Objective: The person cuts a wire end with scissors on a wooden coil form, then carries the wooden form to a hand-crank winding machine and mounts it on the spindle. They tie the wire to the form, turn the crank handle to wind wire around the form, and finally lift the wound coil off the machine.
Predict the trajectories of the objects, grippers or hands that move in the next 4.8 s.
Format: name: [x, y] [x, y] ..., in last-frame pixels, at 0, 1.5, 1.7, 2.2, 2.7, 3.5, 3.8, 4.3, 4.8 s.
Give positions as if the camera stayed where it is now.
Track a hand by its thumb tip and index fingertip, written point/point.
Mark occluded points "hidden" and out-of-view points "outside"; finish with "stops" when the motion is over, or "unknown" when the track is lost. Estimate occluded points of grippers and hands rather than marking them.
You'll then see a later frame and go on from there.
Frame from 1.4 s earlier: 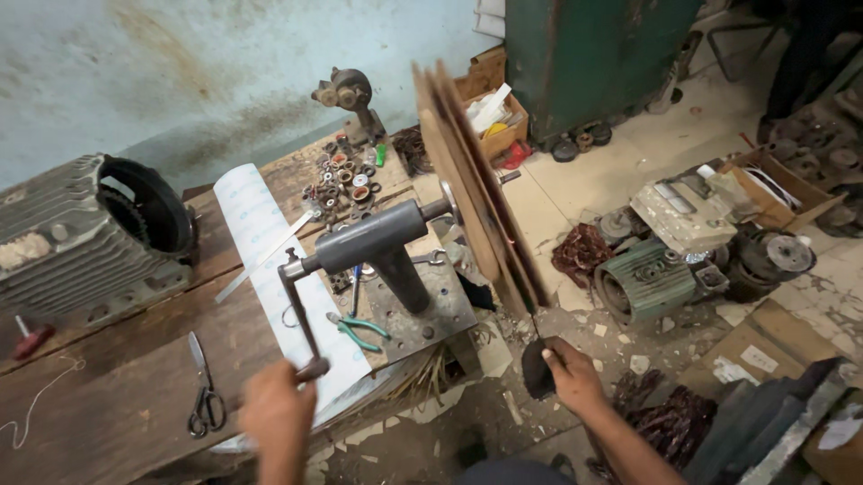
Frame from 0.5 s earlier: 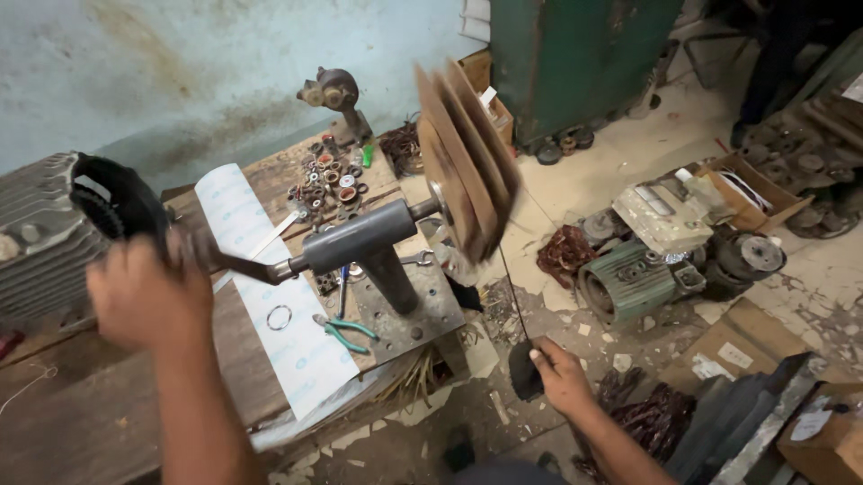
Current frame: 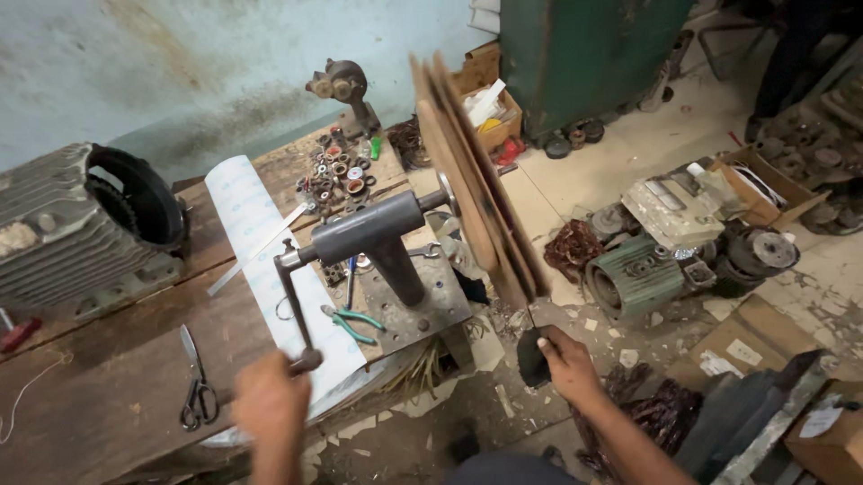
metal crank handle: [302, 330] [278, 318] [242, 224] [299, 323] [270, 226] [282, 236] [296, 328] [281, 268] [230, 244]
wooden coil form: [479, 186] [487, 201] [465, 162] [478, 183] [473, 183] [478, 198] [476, 187] [478, 188] [463, 159]
thin copper wire: [530, 315] [530, 314] [526, 299] [531, 312] [528, 306] [528, 312] [528, 319] [525, 307] [521, 299]
left hand: [300, 354]/[290, 354] [258, 349]/[246, 352] [200, 213]/[191, 217] [304, 359]/[290, 358] [251, 197]/[248, 201] [280, 230]/[271, 226] [298, 365]/[282, 357] [297, 244]/[285, 249] [194, 233]/[180, 247]

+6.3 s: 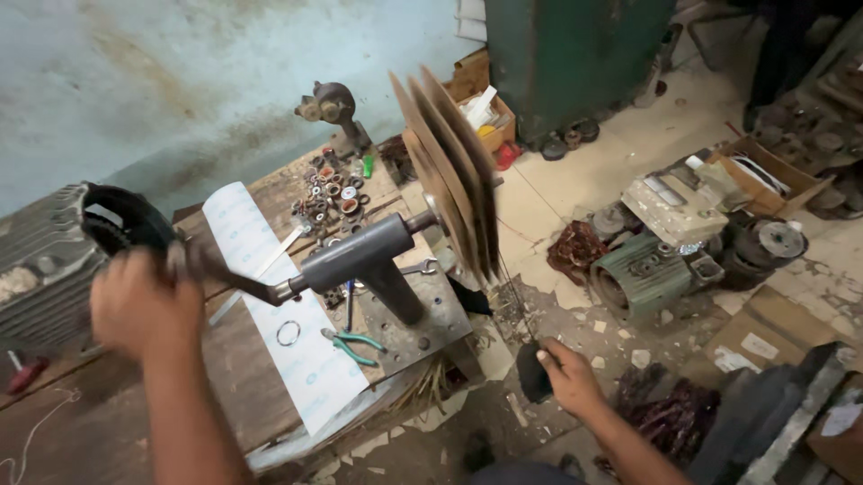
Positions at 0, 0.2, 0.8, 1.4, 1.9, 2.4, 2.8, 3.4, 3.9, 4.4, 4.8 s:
metal crank handle: [229, 276] [276, 266] [235, 253] [253, 335] [275, 299] [301, 314] [307, 323] stops
wooden coil form: [450, 175] [471, 217] [453, 189] [477, 225] [463, 182] [452, 185] [466, 206] stops
black cloth pad: [533, 372] [532, 368] [532, 365] [532, 366] [534, 360] [522, 357] [515, 354] [528, 380] [605, 376] [385, 329] [410, 340]
thin copper wire: [519, 309] [529, 325] [527, 322] [527, 322] [517, 289] [510, 308] [501, 308] [522, 336] [543, 340] stops
left hand: [195, 268]/[178, 286] [273, 250]/[262, 251] [198, 237]/[188, 232] [220, 353]/[213, 375] [298, 287]/[286, 291] [320, 331]/[306, 324] [358, 330]/[326, 319] [510, 306]/[502, 294] [533, 312]/[526, 292] [558, 315]/[558, 290] [544, 317]/[543, 296]
right hand: [541, 353]/[540, 344] [541, 350]/[539, 342] [539, 347]/[537, 340] [541, 349]/[540, 338] [543, 341]/[540, 333] [520, 334]/[520, 320] [505, 327]/[503, 311] [525, 358]/[521, 349] [610, 365]/[614, 355] [376, 370]/[369, 352] [361, 359]/[355, 347]

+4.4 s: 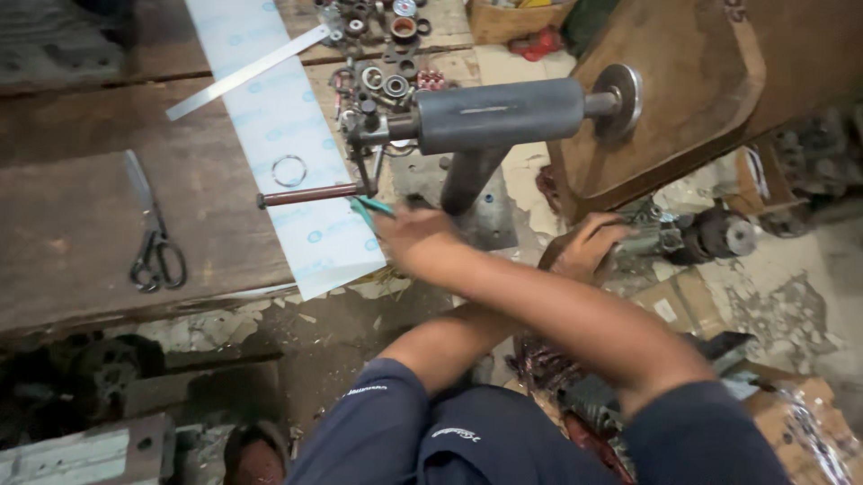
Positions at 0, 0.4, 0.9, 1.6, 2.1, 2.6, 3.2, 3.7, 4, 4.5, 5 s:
black cloth pad: [421, 205] [436, 224] stops
green-handled pliers: [369, 210] [368, 206] [583, 326] [615, 241] [618, 240] [614, 239] [595, 268] [610, 267] [622, 276] [673, 267] [425, 250]
thin copper wire: [585, 275] [584, 275] [583, 275] [571, 271] [573, 272] [569, 267] [566, 238] [561, 232] [570, 233] hidden hidden
left hand: [608, 254]/[629, 232] [604, 255]/[623, 235] [573, 245]/[587, 225] [556, 246]/[564, 224] [561, 247]/[571, 225] [557, 248]/[570, 225] [556, 249]/[569, 223] [550, 253]/[564, 223] [556, 257]/[565, 226] [569, 276]/[575, 268] [615, 334]/[620, 316]
right hand: [392, 246]/[387, 222] [369, 225]/[363, 208] [566, 343]/[557, 320] [618, 259]/[619, 241] [620, 253]/[621, 238] [595, 254]/[612, 238] [561, 283]/[555, 274] [555, 283]/[555, 269] [566, 278]/[564, 263] [619, 266]/[630, 259] [382, 268]/[383, 233]

